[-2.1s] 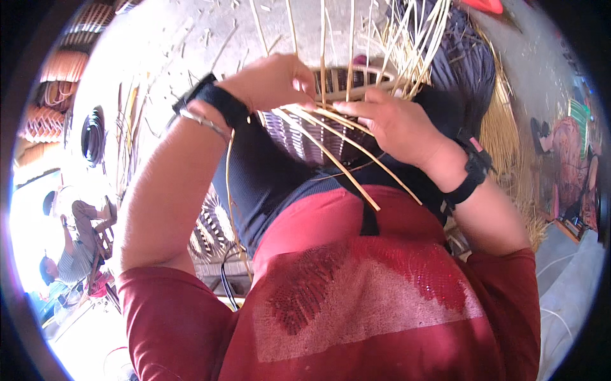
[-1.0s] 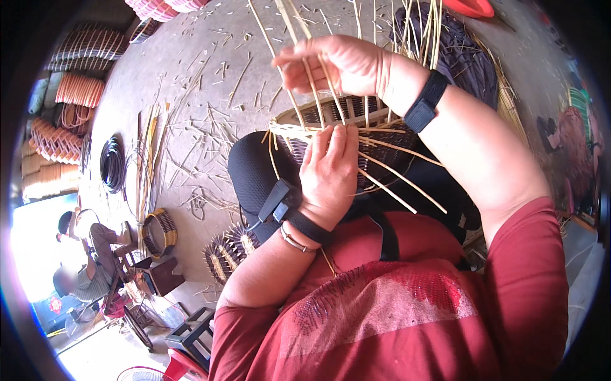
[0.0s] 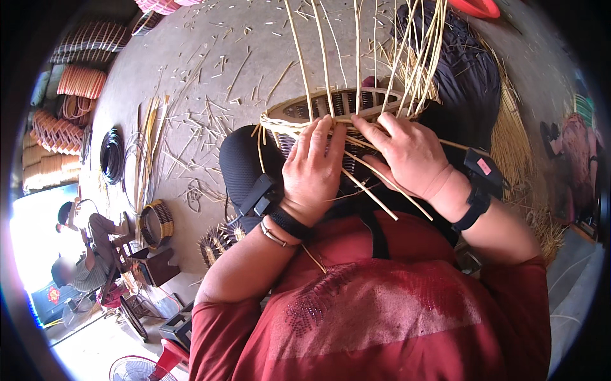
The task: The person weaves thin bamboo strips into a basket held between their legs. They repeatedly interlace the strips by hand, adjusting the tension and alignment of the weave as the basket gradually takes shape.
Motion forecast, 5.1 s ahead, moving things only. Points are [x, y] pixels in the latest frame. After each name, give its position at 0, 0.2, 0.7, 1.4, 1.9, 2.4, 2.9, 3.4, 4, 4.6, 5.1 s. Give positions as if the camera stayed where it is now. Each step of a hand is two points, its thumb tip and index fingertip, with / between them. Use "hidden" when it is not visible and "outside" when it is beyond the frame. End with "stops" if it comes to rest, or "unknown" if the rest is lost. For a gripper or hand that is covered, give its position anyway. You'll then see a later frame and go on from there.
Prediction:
left hand: [329, 149]/[340, 125] [327, 149]/[333, 132] [328, 125]/[335, 123] [338, 127]/[338, 122] [337, 124]/[332, 118] [342, 136]/[336, 118] [336, 134]/[326, 117] [348, 125]/[331, 121] [320, 100]/[318, 96] [315, 136]/[331, 105] [340, 138]/[337, 109]
right hand: [368, 159]/[357, 121] [362, 172]/[352, 134] [368, 161]/[351, 132] [383, 112]/[378, 122] [334, 72]/[338, 56] [384, 124]/[370, 109] [386, 144]/[367, 134] [375, 137]/[358, 132] [368, 116]/[346, 110] [371, 123]/[348, 113] [300, 36]/[313, 32]

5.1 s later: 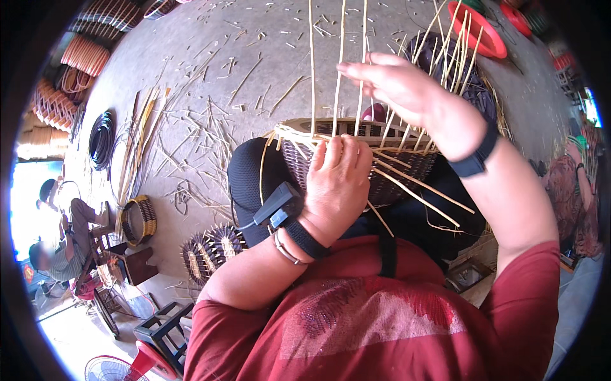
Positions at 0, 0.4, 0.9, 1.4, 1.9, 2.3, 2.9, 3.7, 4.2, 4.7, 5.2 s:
dark woven basket with pale bamboo strips: [357, 157] [350, 157] [357, 156] [357, 158] [359, 167] [359, 166] [366, 168] [364, 169] [369, 167] [367, 165] [352, 159]
left hand: [358, 170]/[361, 143] [354, 172]/[359, 144] [354, 173]/[362, 144] [349, 172]/[358, 150] [355, 150]/[354, 145] [352, 150]/[351, 143] [358, 154]/[351, 143] [360, 159]/[346, 147] [367, 139]/[349, 135] [363, 176]/[377, 156] [373, 182]/[379, 156]
right hand: [343, 65]/[351, 60] [308, 96]/[305, 66] [400, 126]/[376, 119] [388, 174]/[373, 155] [388, 179]/[372, 159] [375, 218]/[360, 211] [401, 112]/[391, 100] [399, 174]/[380, 157] [396, 167]/[375, 150] [415, 169]/[395, 157] [341, 111]/[321, 106]

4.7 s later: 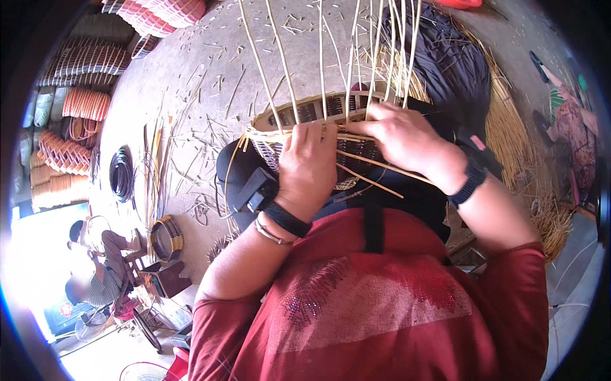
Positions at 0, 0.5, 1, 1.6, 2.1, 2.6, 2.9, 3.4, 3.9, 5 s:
dark woven basket with pale bamboo strips: [325, 138] [309, 136] [315, 135] [321, 132] [333, 137] [333, 142] [331, 139] [332, 137] [336, 137] [338, 132]
left hand: [323, 149]/[331, 127] [335, 153]/[334, 126] [336, 152]/[334, 125] [330, 146]/[333, 125] [328, 125]/[329, 119] [324, 119]/[326, 119] [325, 121]/[326, 118] [331, 123]/[328, 118] [336, 123]/[323, 119] [348, 122]/[331, 114]
right hand: [376, 130]/[353, 123] [251, 97]/[250, 98] [348, 90]/[324, 86] [362, 153]/[340, 122] [364, 151]/[335, 127] [369, 183]/[375, 173] [373, 158]/[381, 155] [376, 109]/[383, 112] [331, 63]/[330, 56] [377, 132]/[359, 126]

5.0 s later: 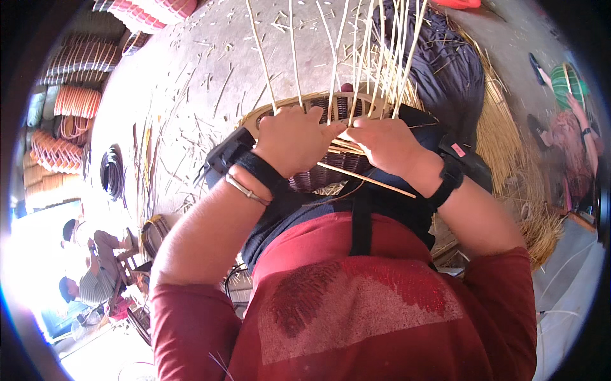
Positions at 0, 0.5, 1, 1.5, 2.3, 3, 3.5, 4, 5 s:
dark woven basket with pale bamboo strips: [320, 141] [302, 156] [307, 145] [293, 146] [285, 148] [290, 146] [291, 149] [299, 151] [304, 151]
left hand: [330, 132]/[313, 122] [267, 140]/[273, 131] [289, 124]/[291, 120] [283, 156]/[289, 131] [295, 152]/[295, 129] [295, 152]/[297, 131] [282, 164]/[292, 135] [290, 131]/[296, 127] [297, 130]/[294, 124]
right hand: [360, 141]/[341, 135] [307, 154]/[295, 151] [318, 134]/[303, 130] [316, 137]/[302, 130] [235, 123]/[242, 96] [328, 137]/[310, 123] [315, 149]/[307, 139] [304, 182]/[289, 173] [301, 71]/[306, 64]

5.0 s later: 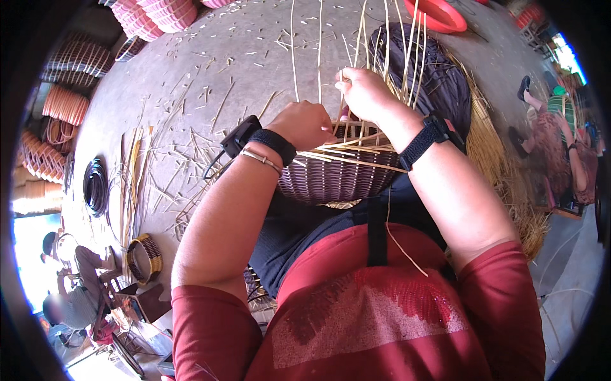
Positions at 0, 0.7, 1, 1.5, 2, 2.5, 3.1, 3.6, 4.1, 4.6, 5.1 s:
dark woven basket with pale bamboo strips: [334, 162] [333, 163] [336, 163] [339, 162] [337, 164] [332, 159] [329, 155] [323, 156] [329, 156] [336, 159] [338, 162]
left hand: [330, 140]/[324, 135] [332, 143]/[322, 135] [333, 142]/[322, 134] [330, 146]/[321, 133] [352, 133]/[332, 138] [340, 165]/[350, 140] [350, 166]/[352, 145] [353, 167]/[352, 144] [348, 166]/[352, 142] [338, 162]/[346, 145] [341, 143]/[345, 141]
right hand: [336, 84]/[338, 78] [364, 116]/[361, 74] [387, 137]/[379, 125] [370, 152]/[364, 150] [367, 155]/[347, 152] [365, 157]/[349, 148] [335, 98]/[344, 97] [331, 119]/[311, 90] [395, 154]/[374, 142] [377, 172]/[355, 149] [385, 174]/[387, 167]

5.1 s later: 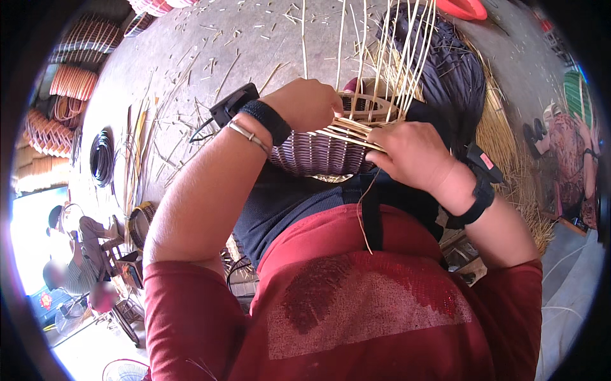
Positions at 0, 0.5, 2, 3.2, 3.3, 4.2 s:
dark woven basket with pale bamboo strips: [327, 133] [336, 132] [329, 125] [321, 119] stops
left hand: [330, 113]/[336, 113] [340, 120]/[335, 113] [339, 139]/[353, 112] [349, 145]/[356, 119] [349, 146]/[356, 119] [342, 138]/[347, 118]
right hand: [373, 148]/[377, 141] [387, 106]/[393, 116] [376, 132]/[359, 120] [366, 78]/[349, 71] [378, 82]/[363, 82] [381, 137]/[359, 121]

